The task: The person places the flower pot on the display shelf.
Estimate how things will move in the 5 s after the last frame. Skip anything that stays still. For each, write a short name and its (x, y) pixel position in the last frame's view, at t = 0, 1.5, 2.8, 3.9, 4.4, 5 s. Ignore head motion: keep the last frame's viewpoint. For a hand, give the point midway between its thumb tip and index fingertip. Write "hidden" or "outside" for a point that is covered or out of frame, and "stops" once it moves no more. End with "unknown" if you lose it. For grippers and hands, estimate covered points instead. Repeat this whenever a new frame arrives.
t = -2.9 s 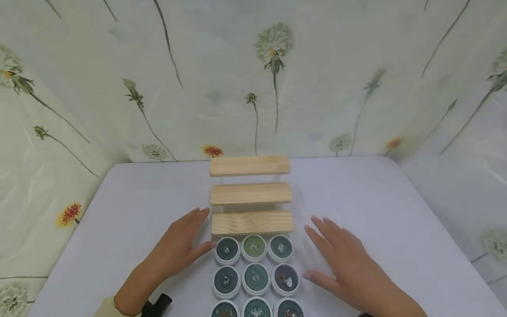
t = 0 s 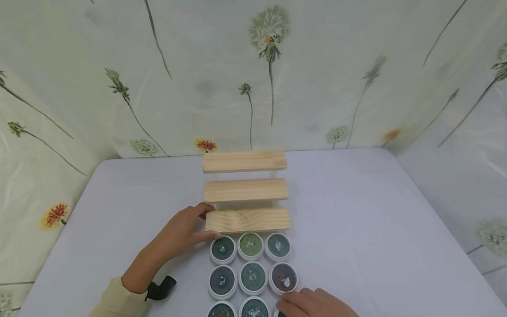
white pot with dark green decorated top: (280, 313) (308, 188) (231, 154) (214, 154) stops
right hand: (287, 316) (310, 189) (240, 156) (227, 151) (250, 168) (278, 230)

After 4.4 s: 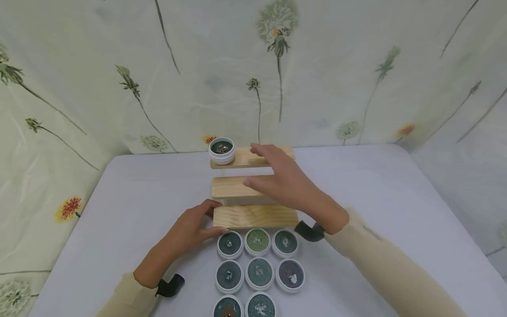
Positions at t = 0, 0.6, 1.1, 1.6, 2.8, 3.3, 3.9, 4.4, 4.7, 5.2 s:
white pot with dark navy decorated top: (290, 276) (290, 276) (290, 276) (290, 276) (301, 277) (309, 254) (309, 232) (299, 221) (296, 215) (288, 205)
right hand: (257, 164) (286, 227) (295, 245) (289, 269) (301, 273) (310, 251) (310, 227) (302, 218) (299, 213) (292, 203)

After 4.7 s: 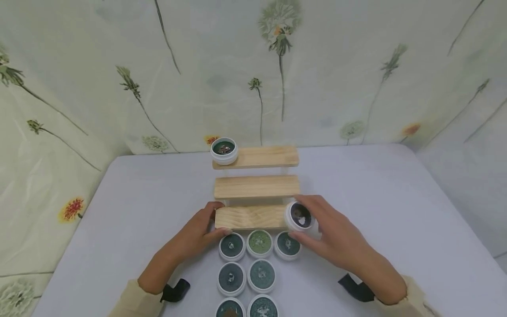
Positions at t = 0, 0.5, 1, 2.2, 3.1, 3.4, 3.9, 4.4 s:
white pot with dark navy decorated top: (299, 216) (291, 206) (283, 193) (267, 176) (258, 152) (255, 150) stops
right hand: (302, 214) (295, 204) (287, 192) (271, 174) (264, 151) (263, 150) (261, 153) (263, 154)

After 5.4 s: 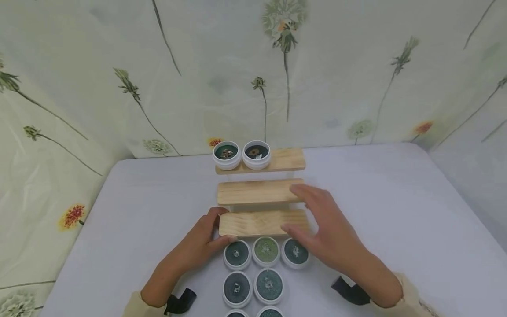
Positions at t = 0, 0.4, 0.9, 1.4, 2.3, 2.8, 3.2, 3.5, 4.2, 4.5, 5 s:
right hand: (296, 206) (294, 249) (272, 285) (272, 283) (273, 283) (273, 283) (272, 283) (273, 282) (273, 282) (273, 282) (276, 278)

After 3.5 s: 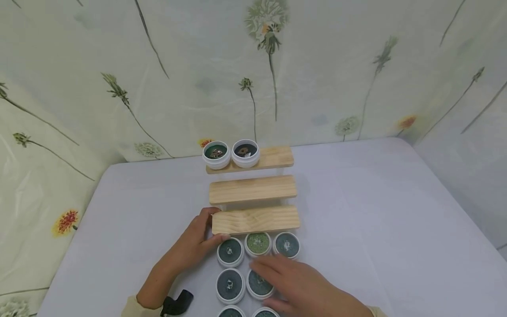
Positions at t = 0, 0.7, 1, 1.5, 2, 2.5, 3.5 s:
white pot with teal top: (261, 284) (260, 282) (261, 282) (264, 278) (283, 200) (274, 152) (274, 148)
right hand: (265, 277) (265, 277) (266, 277) (268, 273) (287, 199) (282, 152) (299, 241)

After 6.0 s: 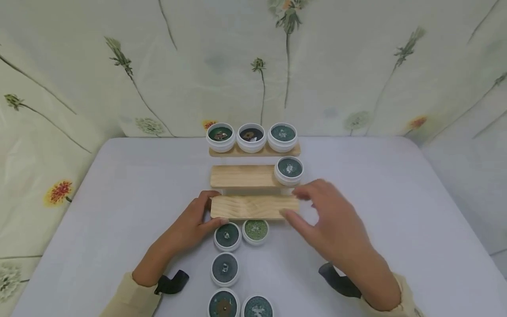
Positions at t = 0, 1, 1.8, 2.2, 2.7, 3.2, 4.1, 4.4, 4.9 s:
white pot with light green top: (255, 232) (253, 234) (259, 238) (259, 235) (258, 233) (261, 240) (261, 245) (262, 245) (271, 209)
right hand: (297, 202) (269, 238) (270, 247) (263, 235) (265, 238) (269, 247) (272, 246) (270, 243) (276, 208)

